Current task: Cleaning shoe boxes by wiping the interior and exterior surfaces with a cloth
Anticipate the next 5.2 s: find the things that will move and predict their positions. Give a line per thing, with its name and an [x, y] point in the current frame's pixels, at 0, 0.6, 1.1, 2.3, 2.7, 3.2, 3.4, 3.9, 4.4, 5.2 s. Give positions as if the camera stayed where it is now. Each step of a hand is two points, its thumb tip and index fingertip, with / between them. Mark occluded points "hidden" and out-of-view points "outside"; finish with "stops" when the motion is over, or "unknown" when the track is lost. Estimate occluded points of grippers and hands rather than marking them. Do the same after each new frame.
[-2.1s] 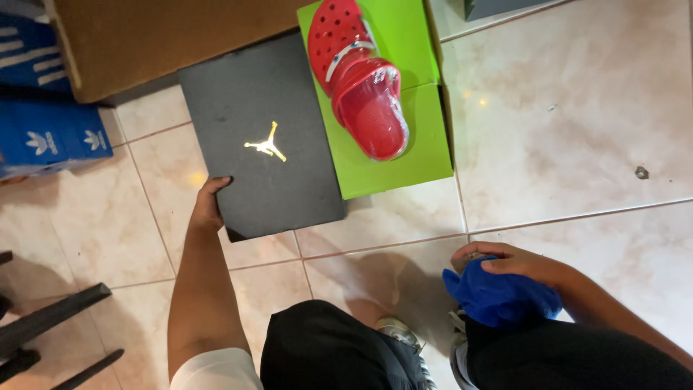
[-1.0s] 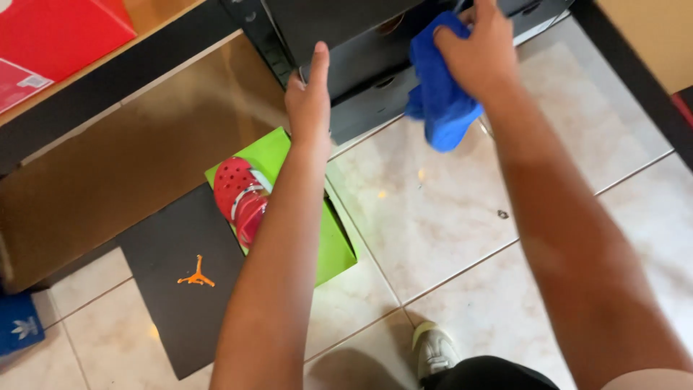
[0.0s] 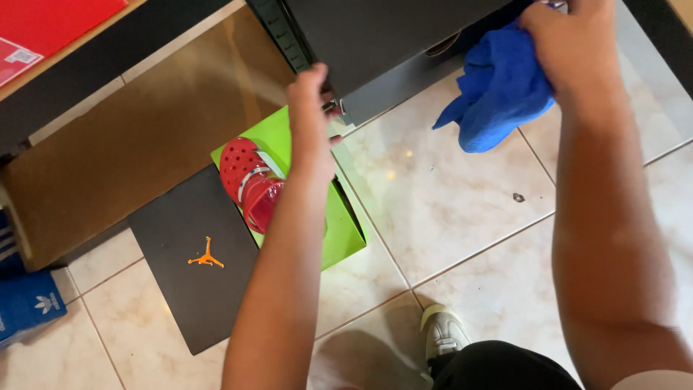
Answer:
blue cleaning cloth: [498, 89] [575, 177] [621, 297] [519, 237] [437, 212] [417, 176] [498, 178] [488, 184] [441, 205] [480, 141]
black Jordan shoe box: [401, 32] [423, 80] [445, 188] [450, 210] [454, 208] [456, 211] [453, 215] [452, 213] [454, 215] [448, 211]
left hand: [315, 73]/[334, 75] [341, 160]/[338, 119] [398, 307]/[390, 250] [409, 257]/[394, 227] [403, 251]/[401, 225] [409, 250]/[396, 226] [411, 250]/[398, 224] [410, 250]/[399, 225] [412, 249]/[403, 226] [408, 248]/[397, 225]
right hand: [527, 17]/outside [595, 109]/[579, 84] [579, 246]/[550, 212] [522, 239]/[532, 238] [427, 263]/[421, 231] [413, 205]/[410, 184] [478, 205]/[472, 175] [466, 206]/[463, 174] [431, 225]/[422, 203] [456, 175]/[457, 143]

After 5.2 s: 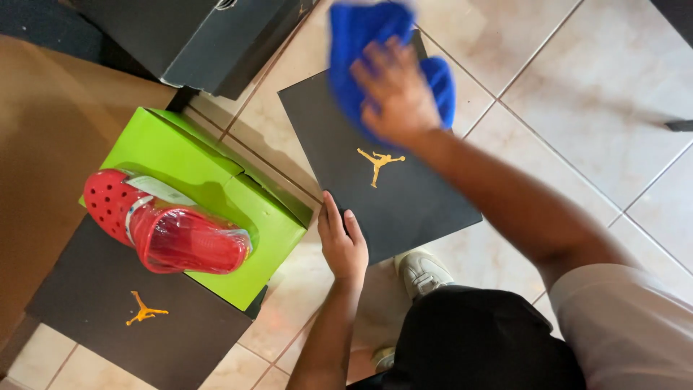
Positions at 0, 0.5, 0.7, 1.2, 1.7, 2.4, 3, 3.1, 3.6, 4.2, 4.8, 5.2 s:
blue cleaning cloth: [379, 65] [387, 108] [373, 196] [359, 193] [390, 182] [424, 138] [441, 130] [436, 132] [470, 135] [412, 86] [352, 62] [293, 115]
black Jordan shoe box: [379, 154] [372, 144] [381, 145] [384, 143] [387, 137] [376, 144] [372, 149] [373, 151] [375, 150] [380, 158] [378, 164] [377, 157]
left hand: [348, 214]/[327, 196] [338, 215]/[324, 191] [339, 220]/[332, 197] [332, 217]/[343, 202] [357, 207]/[326, 190] [384, 198]/[361, 171] [407, 182]/[361, 158] [405, 182]/[360, 157] [403, 180]/[354, 159] [404, 186]/[359, 163] [411, 184]/[364, 161] [413, 183]/[366, 159]
right hand: [369, 114]/[354, 78] [374, 172]/[361, 144] [380, 246]/[360, 225] [365, 246]/[347, 226] [392, 237]/[380, 209] [404, 178]/[395, 145] [428, 155]/[433, 115] [436, 115]/[435, 101] [477, 127]/[460, 137] [424, 84]/[413, 84] [336, 61]/[351, 46] [275, 126]/[296, 124]

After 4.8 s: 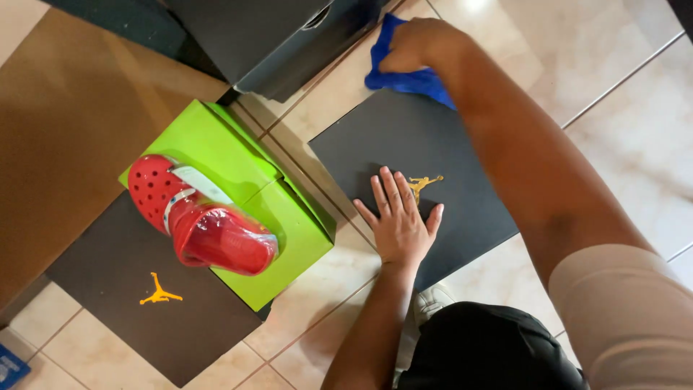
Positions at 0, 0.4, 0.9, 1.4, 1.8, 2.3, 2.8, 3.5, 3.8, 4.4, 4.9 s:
blue cleaning cloth: [398, 74] [333, 116] [334, 121] [321, 139] [351, 159] [367, 175] [323, 120] [339, 146] [399, 244] [405, 240] [382, 189]
black Jordan shoe box: [412, 179] [411, 172] [415, 169] [419, 167] [435, 159] [420, 155] [422, 155] [428, 158] [430, 154] [435, 129] [436, 132]
left hand: [439, 203]/[397, 173] [441, 202]/[399, 172] [436, 201]/[398, 173] [433, 204]/[396, 170] [396, 200]/[358, 173] [356, 180]/[339, 166] [313, 131]/[324, 117] [358, 157]/[361, 158] [406, 246]/[402, 250] [396, 246]/[407, 239] [383, 194]/[390, 194]
right hand: [383, 70]/[399, 58] [314, 124]/[334, 125] [310, 137]/[323, 132] [287, 139]/[289, 137] [367, 201]/[353, 186] [430, 136]/[457, 90] [434, 134]/[458, 90] [439, 137]/[465, 94] [441, 138]/[467, 96] [461, 108]/[493, 71] [460, 111]/[492, 74]

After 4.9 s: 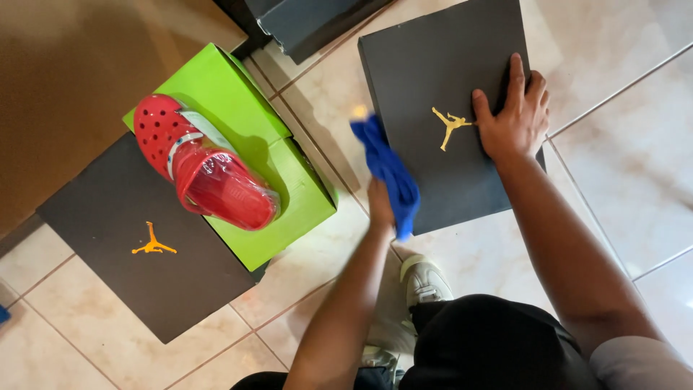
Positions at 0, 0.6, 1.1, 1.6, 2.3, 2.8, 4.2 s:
blue cleaning cloth: [388, 175] [379, 213] [374, 186] [404, 222] [347, 136] [395, 200] [495, 210]
black Jordan shoe box: [453, 114] [465, 120] [448, 113] [451, 114] [449, 109] [445, 109] [426, 122]
left hand: [388, 180]/[396, 181] [399, 207]/[403, 207] [382, 171]/[387, 170] [405, 205]/[409, 203] [315, 136]/[332, 127] [375, 206]/[380, 200] [459, 167]/[477, 167]
right hand: [479, 94]/[518, 56] [499, 129]/[542, 102] [522, 49]/[540, 53] [531, 50]/[549, 64] [545, 53]/[554, 44] [521, 44]/[532, 38] [541, 125]/[548, 97]

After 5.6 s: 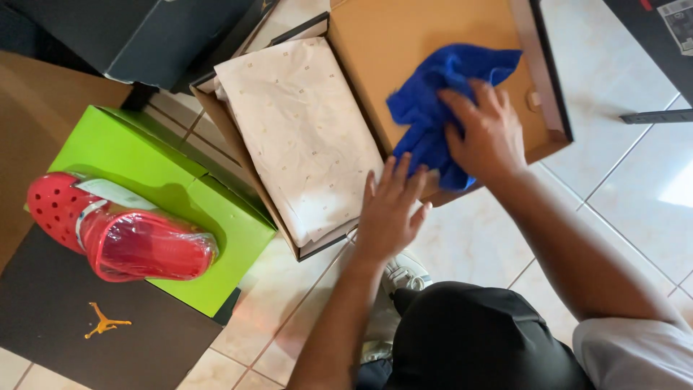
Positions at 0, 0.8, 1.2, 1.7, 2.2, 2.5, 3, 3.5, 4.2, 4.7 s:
blue cleaning cloth: [444, 108] [402, 70] [432, 89] [409, 93] [408, 95] [399, 50] [405, 43] [413, 87] [396, 66] [433, 113]
black Jordan shoe box: [363, 125] [344, 134] [340, 133] [342, 133] [349, 131] [349, 131] [346, 130] [348, 132] stops
left hand: [423, 201]/[420, 166] [416, 201]/[427, 173] [418, 203]/[426, 176] [412, 208]/[424, 178] [419, 199]/[429, 178] [423, 199]/[428, 182] [420, 196]/[427, 179] [428, 199]/[432, 181] [427, 205]/[426, 162] [434, 188]/[417, 153]
right hand: [452, 129]/[440, 96] [399, 74]/[399, 47] [434, 77]/[428, 55] [409, 88]/[406, 62] [405, 95]/[399, 67] [388, 47]/[389, 20] [396, 32]/[399, 10] [411, 88]/[403, 64] [392, 70]/[387, 40] [425, 117]/[423, 88]

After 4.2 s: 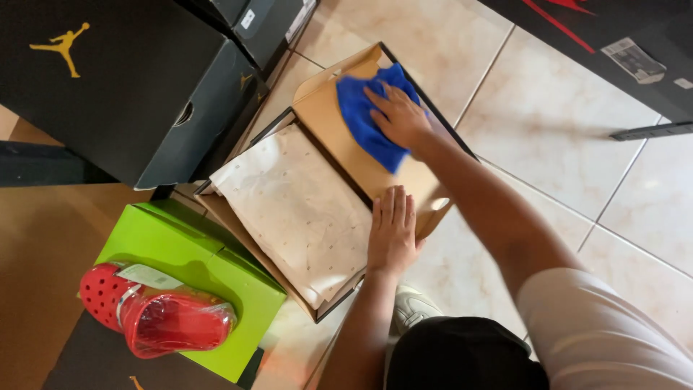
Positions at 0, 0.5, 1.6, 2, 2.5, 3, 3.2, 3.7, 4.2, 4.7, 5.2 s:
blue cleaning cloth: [376, 114] [416, 148] [375, 98] [386, 121] [359, 162] [365, 177] [458, 128] [586, 172] [363, 281] [302, 222] [304, 240]
black Jordan shoe box: [336, 184] [335, 182] [340, 177] [337, 177] [339, 175] [342, 175] [342, 173] [358, 177] [297, 231] [276, 237] [280, 233]
left hand: [423, 234]/[412, 196] [421, 220]/[402, 189] [404, 208]/[392, 183] [406, 206]/[393, 182] [406, 206]/[398, 184] [407, 208]/[400, 197] [408, 207]/[395, 181] [394, 204]/[388, 178] [347, 229]/[352, 215] [330, 239]/[342, 249] [322, 227]/[337, 233]
right hand: [372, 117]/[363, 94] [409, 153]/[404, 128] [370, 92]/[366, 72] [388, 114]/[380, 96] [369, 154]/[359, 140] [371, 155]/[364, 139] [465, 110]/[476, 98] [569, 155]/[531, 139] [332, 222]/[310, 211] [263, 185]/[250, 173] [295, 212]/[273, 197]

